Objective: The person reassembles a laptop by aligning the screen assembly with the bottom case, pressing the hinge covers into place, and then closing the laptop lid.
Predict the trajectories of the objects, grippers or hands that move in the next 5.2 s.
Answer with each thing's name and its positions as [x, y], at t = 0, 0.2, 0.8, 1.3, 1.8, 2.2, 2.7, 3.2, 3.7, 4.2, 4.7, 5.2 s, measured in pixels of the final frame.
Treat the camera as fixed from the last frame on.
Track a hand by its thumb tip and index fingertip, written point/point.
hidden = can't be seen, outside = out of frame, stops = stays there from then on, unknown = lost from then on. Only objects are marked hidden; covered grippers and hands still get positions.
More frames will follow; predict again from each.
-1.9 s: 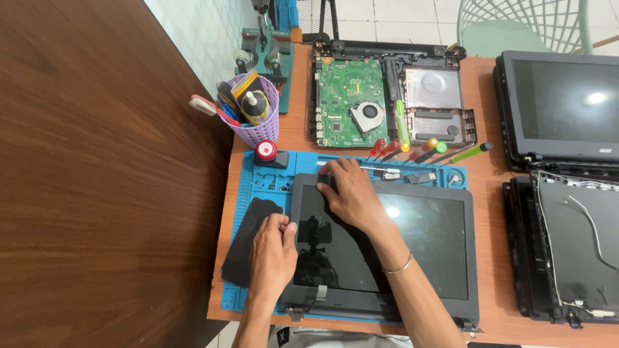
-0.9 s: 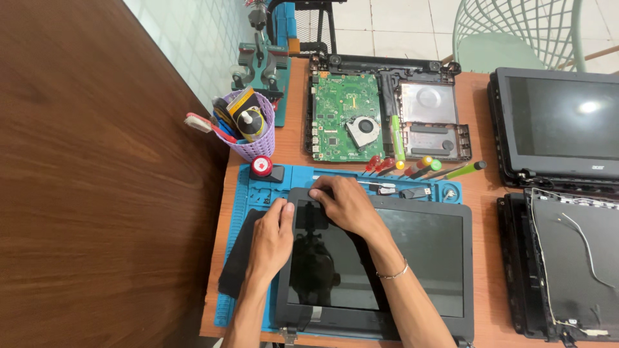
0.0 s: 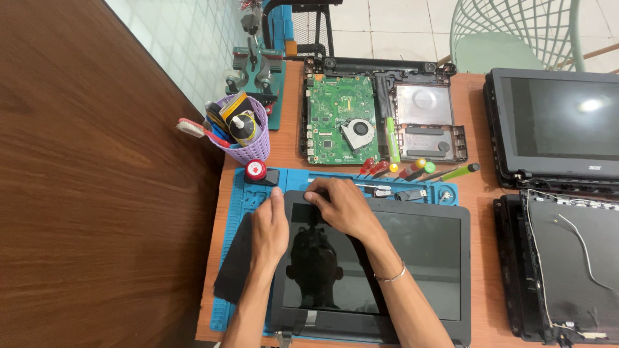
left hand: [277, 188]/[285, 208] [292, 190]/[288, 207] [289, 197]/[287, 211] [291, 228]/[288, 236] [289, 240]/[283, 252] [288, 250]/[286, 257] [287, 257]/[282, 267] [285, 271]/[282, 282] [285, 274]/[281, 288] [287, 246]/[285, 257] [286, 234]/[289, 245] [284, 235]/[288, 246]

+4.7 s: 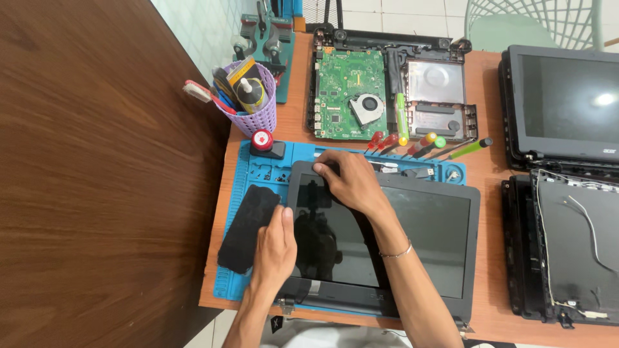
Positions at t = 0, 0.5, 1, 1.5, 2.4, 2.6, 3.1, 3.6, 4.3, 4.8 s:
black ASUS laptop screen assembly: [379, 242] [378, 241] [380, 239] [381, 238] [380, 236] [379, 233] [375, 236] [373, 239] [367, 244] [361, 240]
left hand: [288, 211]/[290, 222] [286, 211]/[290, 223] [282, 232]/[285, 240] [285, 279]/[273, 292] [285, 269]/[271, 289] [284, 265]/[272, 287] [282, 265]/[270, 286] [283, 261]/[264, 283] [282, 227]/[265, 219] [276, 221]/[260, 216]
right hand: [316, 165]/[320, 162] [317, 164]/[318, 161] [319, 161]/[322, 159] [320, 160]/[323, 158] [313, 173]/[317, 159] [313, 170]/[317, 158] [336, 182]/[330, 164] [365, 213]/[378, 184] [455, 237]/[468, 222] [456, 238]/[466, 229]

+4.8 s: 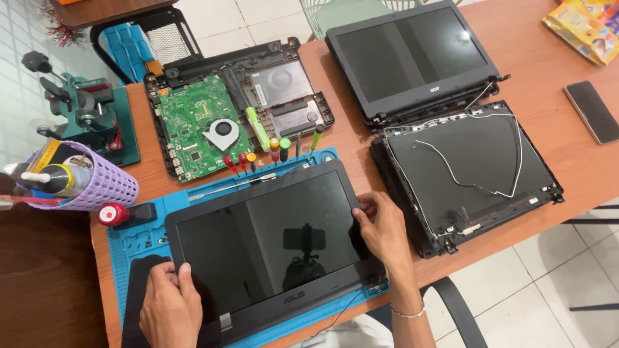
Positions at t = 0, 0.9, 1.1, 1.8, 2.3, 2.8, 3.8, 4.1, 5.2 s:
black ASUS laptop screen assembly: [274, 249] [268, 237] [267, 229] [266, 231] [266, 228] [270, 232] [274, 236] [276, 233] [278, 226]
left hand: [186, 267]/[170, 268] [196, 261]/[163, 249] [260, 272]/[248, 249] [332, 280]/[340, 260] [348, 282]/[353, 255] [354, 284]/[361, 259] [360, 206]/[354, 207] [360, 202]/[355, 202] [375, 219]/[374, 215]
right hand: [355, 210]/[361, 199] [355, 216]/[357, 197] [359, 234]/[362, 214] [360, 253]/[370, 235] [371, 237]/[374, 237] [373, 235]/[370, 232] [374, 234]/[374, 239] [375, 243]/[376, 252] [378, 244]/[379, 250]

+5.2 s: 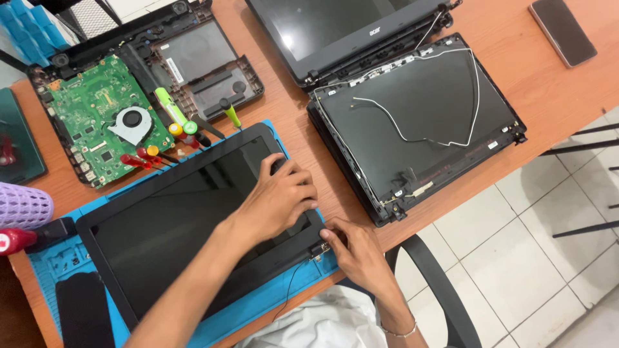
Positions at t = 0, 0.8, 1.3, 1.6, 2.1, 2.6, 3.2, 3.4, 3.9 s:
black ASUS laptop screen assembly: [203, 232] [199, 241] [202, 244] [201, 249] [197, 260] [197, 259] [198, 255] stops
left hand: [313, 206]/[312, 202] [300, 275]/[301, 249] [300, 275]/[299, 254] [297, 284]/[294, 267] [299, 293]/[293, 291] [302, 294]/[295, 291] [290, 294]/[291, 272] [292, 293]/[290, 272] [279, 301]/[280, 277]
right hand: [322, 232]/[326, 236] [313, 235]/[332, 247] [317, 232]/[332, 252] [317, 236]/[330, 259] [319, 240]/[334, 271] [319, 241]/[324, 268] [308, 253]/[313, 265] [307, 253]/[312, 265] [307, 249]/[318, 268]

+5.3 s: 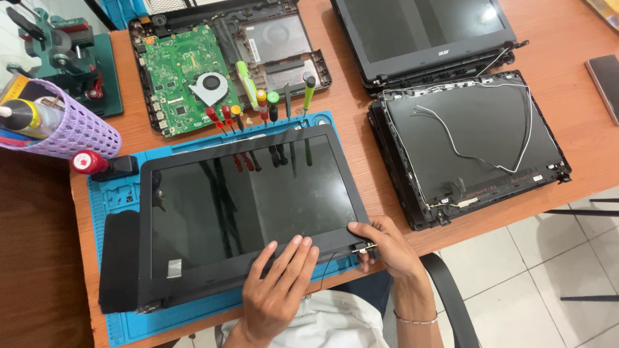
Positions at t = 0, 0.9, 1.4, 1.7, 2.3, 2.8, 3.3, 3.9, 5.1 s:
left hand: [308, 268]/[314, 248] [315, 262]/[315, 245] [326, 266]/[328, 255] [325, 267]/[326, 255] [314, 260]/[316, 255] [318, 261]/[319, 254] [315, 266]/[317, 252] [314, 263]/[316, 251] [307, 258]/[310, 240]
right hand: [351, 223]/[357, 247] [343, 251]/[336, 248] [340, 252]/[341, 249] [336, 252]/[340, 251] [341, 250]/[344, 244] [338, 252]/[342, 247] [337, 250]/[334, 239] [336, 249]/[337, 240] [336, 243]/[324, 233]

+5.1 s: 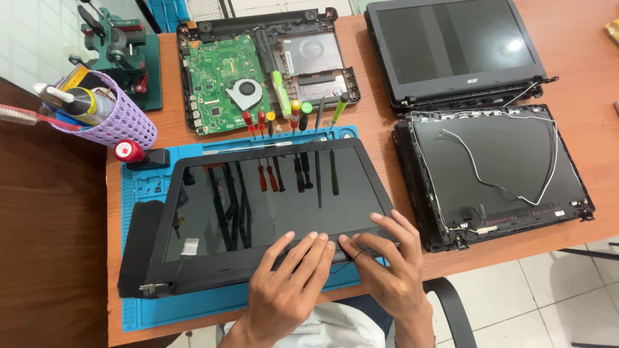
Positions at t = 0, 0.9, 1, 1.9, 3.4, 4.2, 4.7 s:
left hand: [323, 263]/[328, 245] [330, 265]/[334, 247] [329, 269]/[332, 249] [321, 271]/[317, 254] [310, 271]/[310, 253] [318, 274]/[319, 260] [316, 272]/[311, 259]
right hand: [352, 251]/[342, 240] [354, 256]/[355, 245] [354, 255]/[354, 247] [336, 254]/[336, 259] [353, 252]/[348, 251] [351, 260]/[344, 258] [340, 261]/[326, 252]

